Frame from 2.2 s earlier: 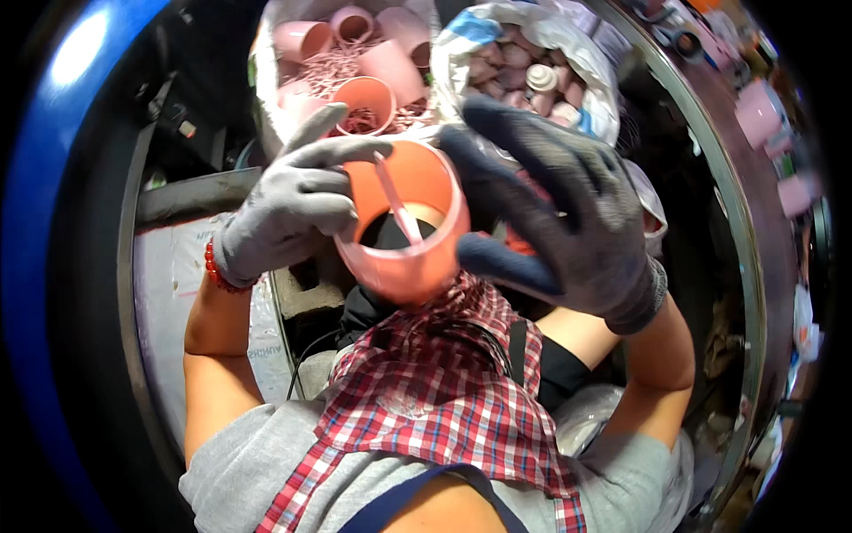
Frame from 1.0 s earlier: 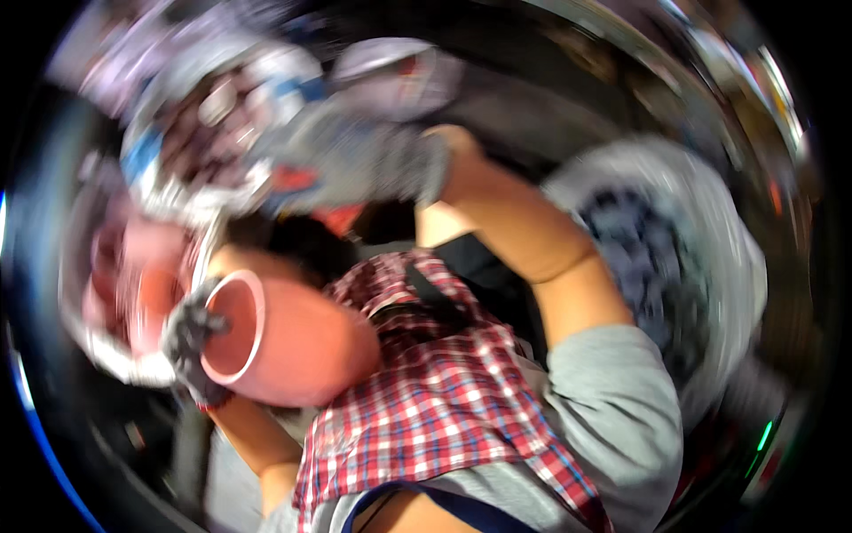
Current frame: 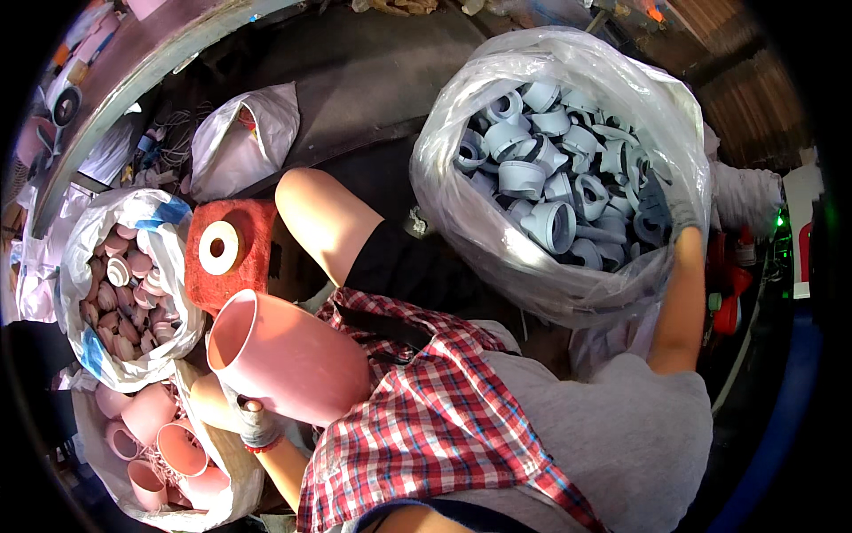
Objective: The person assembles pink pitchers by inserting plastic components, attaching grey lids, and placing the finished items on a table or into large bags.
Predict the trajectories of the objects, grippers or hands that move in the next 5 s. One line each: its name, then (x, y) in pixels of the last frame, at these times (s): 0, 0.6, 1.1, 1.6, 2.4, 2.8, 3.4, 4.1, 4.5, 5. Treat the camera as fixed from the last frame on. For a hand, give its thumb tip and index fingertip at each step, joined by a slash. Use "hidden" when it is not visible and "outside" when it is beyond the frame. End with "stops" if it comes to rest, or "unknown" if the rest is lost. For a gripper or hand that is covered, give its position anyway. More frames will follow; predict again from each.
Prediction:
pink pitcher body: (286, 357) (287, 361) (292, 349) (288, 415) (300, 415) (305, 416) (317, 409) (314, 412) (296, 407) (202, 348)
grey pitcher top with handle: hidden (624, 175) (445, 61) (213, 383) (228, 397) (225, 406) (240, 397) (235, 408) (213, 406) (136, 350)
cream-colored ring block: (220, 248) (220, 248) (220, 248) (220, 248) (220, 248) (220, 248) (220, 248) (220, 248) (220, 248) (160, 246)
left hand: (240, 403)/(236, 385) (235, 401)/(229, 362) (246, 400)/(240, 340) (271, 474)/(227, 364) unknown
right hand: (653, 173)/(659, 164) (613, 190)/(621, 182) (549, 103)/(543, 65) (213, 283)/(213, 250) (246, 308)/(243, 283) (259, 306)/(241, 289) (272, 309)/(257, 293) (265, 320)/(250, 311) (227, 273)/(214, 265) (239, 258)/(210, 229)

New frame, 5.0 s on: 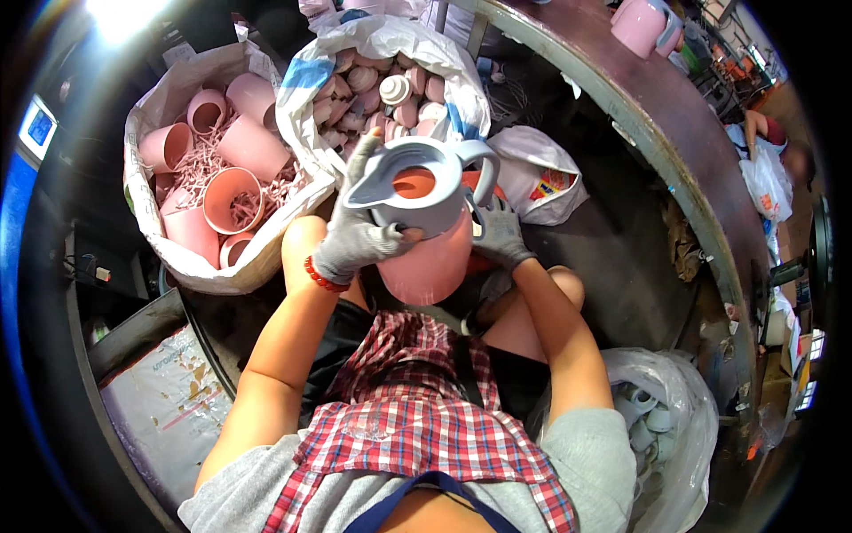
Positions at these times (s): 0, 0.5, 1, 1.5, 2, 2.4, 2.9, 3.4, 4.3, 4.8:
pink pitcher body: (426, 259) (455, 240) (473, 227) (406, 237) (574, 161) (723, 158) (659, 35) stops
grey pitcher top with handle: (417, 184) (483, 175) (482, 180) (358, 152) (628, 66) (764, 125) (677, 10) stops
cream-colored ring block: (489, 175) (528, 80) (500, 137) (487, 232) stops
left hand: (423, 243)/(374, 131) (477, 219)/(445, 126) (469, 240)/(437, 159) (353, 234)/(348, 185) (390, 226)/(409, 175) (430, 255)/(442, 237) (410, 257)/(435, 249) (430, 319)/(427, 312) (427, 324)/(429, 314) (436, 326)/(433, 312)
right hand: (461, 231)/(477, 192) (511, 140)/(546, 62) (490, 162)/(510, 106) (486, 189)/(494, 161) (693, 172)/(690, 155) (772, 184)/(769, 183) (683, 84)/(705, 87) (699, 149)/(699, 162) (723, 158)/(710, 158) (721, 159)/(710, 159)

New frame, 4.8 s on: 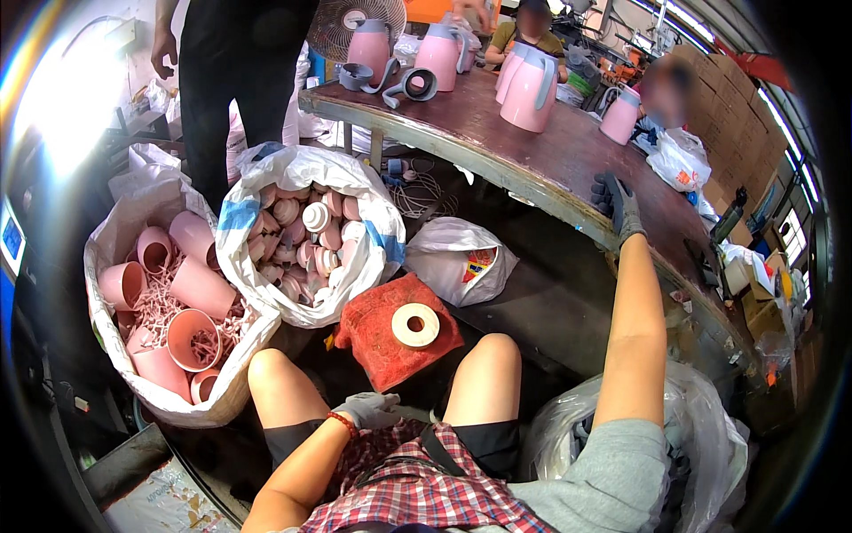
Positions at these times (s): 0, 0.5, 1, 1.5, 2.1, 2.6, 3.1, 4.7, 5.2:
pink pitcher body: hidden hidden hidden hidden (107, 505) (107, 505) (175, 487) (242, 377) (278, 414)
left hand: (399, 417)/(394, 406) (403, 420)/(397, 408) (408, 423)/(400, 412) (409, 425)/(402, 411) (412, 424)/(407, 409) (229, 395)/(196, 379) (180, 493)/(150, 499) (184, 392)/(180, 385) (203, 396)/(207, 381)
right hand: (607, 174)/(598, 179) (608, 173)/(599, 178) (607, 173)/(597, 179) (605, 173)/(596, 177) (608, 174)/(598, 179) (631, 182)/(623, 179) (618, 163)/(611, 161) (370, 321)/(376, 343) (357, 388)/(369, 390)

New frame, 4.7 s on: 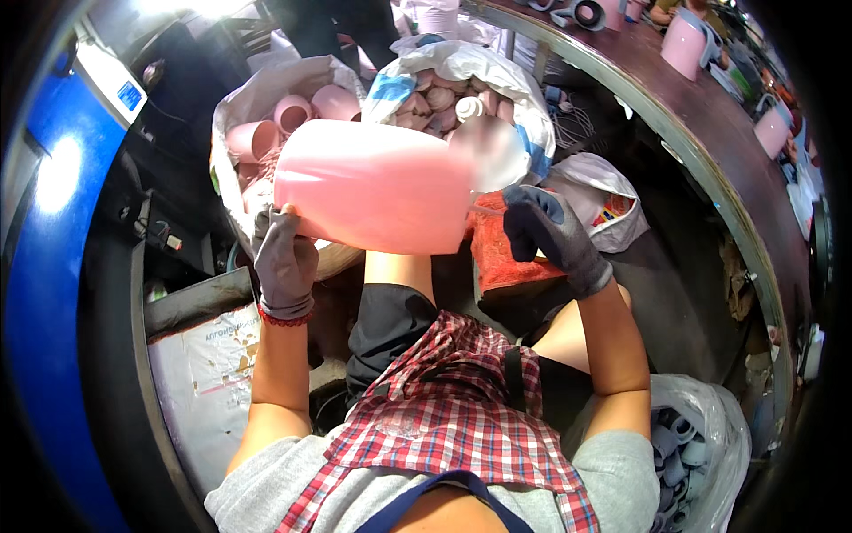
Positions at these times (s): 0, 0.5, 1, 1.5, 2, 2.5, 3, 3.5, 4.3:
pink pitcher body: (373, 187) (394, 240) (427, 290) (318, 334) (558, 353) (575, 360) (574, 311) (468, 276) (451, 298)
grey pitcher top with handle: hidden hidden hidden hidden hidden hidden hidden (704, 320) (506, 295)
pink plastic sprue: hidden (441, 267) (474, 274) (610, 176) hidden hidden hidden hidden hidden
left hand: (290, 223)/(289, 213) (307, 234)/(317, 221) (369, 259)/(392, 255) (367, 331)/(357, 325) (426, 256)/(455, 256) (438, 281)/(481, 277) (469, 280)/(499, 269) (440, 332)/(503, 265) (441, 288)/(502, 280)
right hand: (512, 197)/(508, 225) (480, 252)/(487, 265) (470, 299)/(488, 285) (616, 208)/(608, 216) (529, 203)/(547, 172) (664, 513)/(684, 498) (659, 521)/(668, 509) (697, 372)/(721, 347) (539, 332)/(551, 252)

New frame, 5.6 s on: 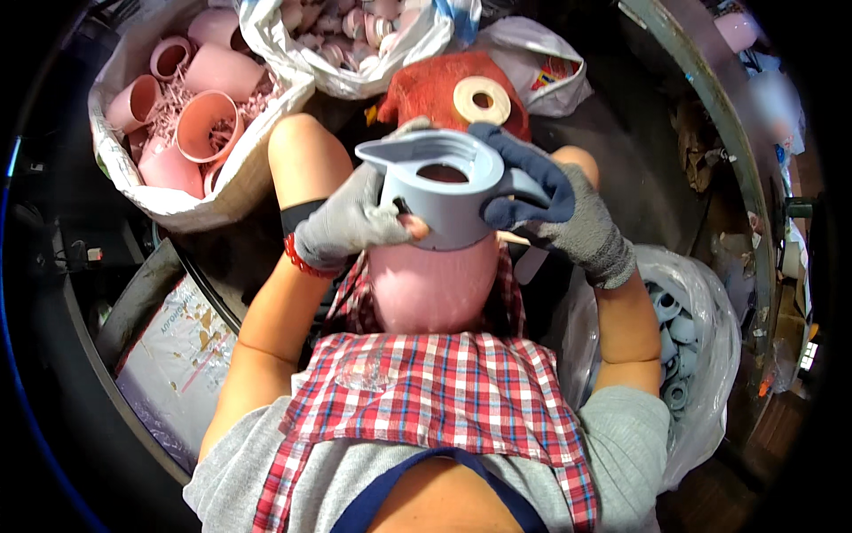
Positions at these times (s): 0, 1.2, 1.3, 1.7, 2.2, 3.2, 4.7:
cream-colored ring block: (482, 101) (462, 12) (468, 11) (534, 14) (518, 41) (491, 90) (491, 90)
pink pitcher body: (431, 282) (464, 121) (472, 111) (417, 119) (391, 57) (544, 43) (519, 54)
grey pitcher top with handle: (442, 187) (443, 69) (459, 65) (399, 40) (290, 33) outside (425, 13)
left hand: (429, 240)/(425, 122) (480, 101)/(416, 4) (479, 118)/(429, 19) (421, 118)/(368, 46) (340, 63)/(333, 58) (388, 60)/(390, 41) (387, 4)/outside
right hand: (491, 226)/(482, 136) (437, 38)/outside (444, 37)/outside (515, 13)/outside (477, 57)/(460, 57) (557, 80)/(575, 65) (565, 82)/(566, 66)

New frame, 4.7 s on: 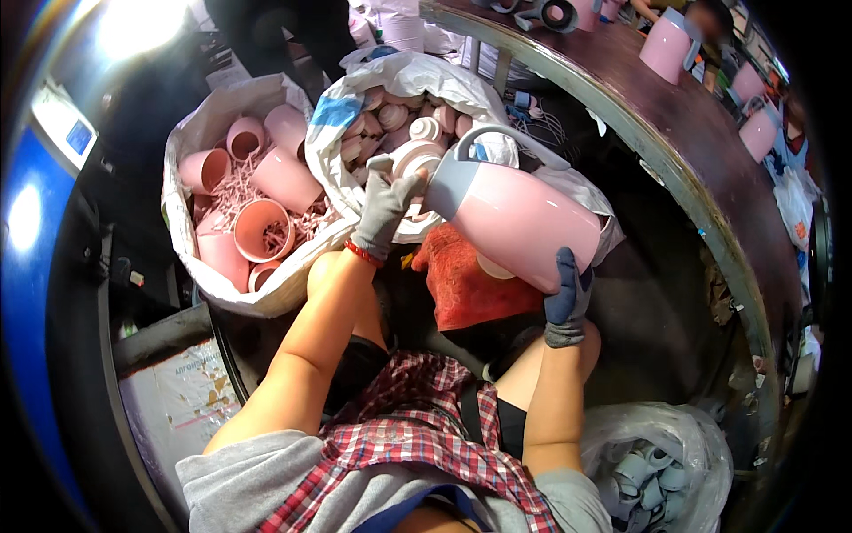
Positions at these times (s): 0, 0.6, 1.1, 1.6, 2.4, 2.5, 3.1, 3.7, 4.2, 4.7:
pink pitcher body: (526, 227) (529, 289) (530, 315) (505, 312) (456, 428) (493, 383) (478, 299) (387, 401) (573, 227) (703, 124)
grey pitcher top with handle: (453, 184) (440, 260) (414, 282) (471, 291) (480, 466) (463, 359) (387, 296) (408, 365) (625, 125) hidden
pink and white screw lid: (414, 163) (382, 262) (369, 293) (373, 333) (421, 481) (402, 409) (350, 288) (351, 367) (647, 74) hidden
left hand: (423, 173)/(410, 160) (377, 301)/(372, 202) (365, 278)/(383, 265) (403, 388)/(376, 283) (405, 499)/(494, 467) (386, 438)/(440, 352) (357, 284)/(347, 244) (378, 374)/(385, 342) (268, 293)/(232, 266) (198, 391)/(183, 409)
right hand: (561, 254)/(567, 235) (578, 331)/(583, 304) (553, 383)/(575, 349) (516, 321)/(528, 288) (449, 348)/(434, 346) (495, 284)/(489, 287) (552, 296)/(568, 262) (510, 286)/(502, 266) (690, 215)/(686, 183) (754, 110)/(752, 109)

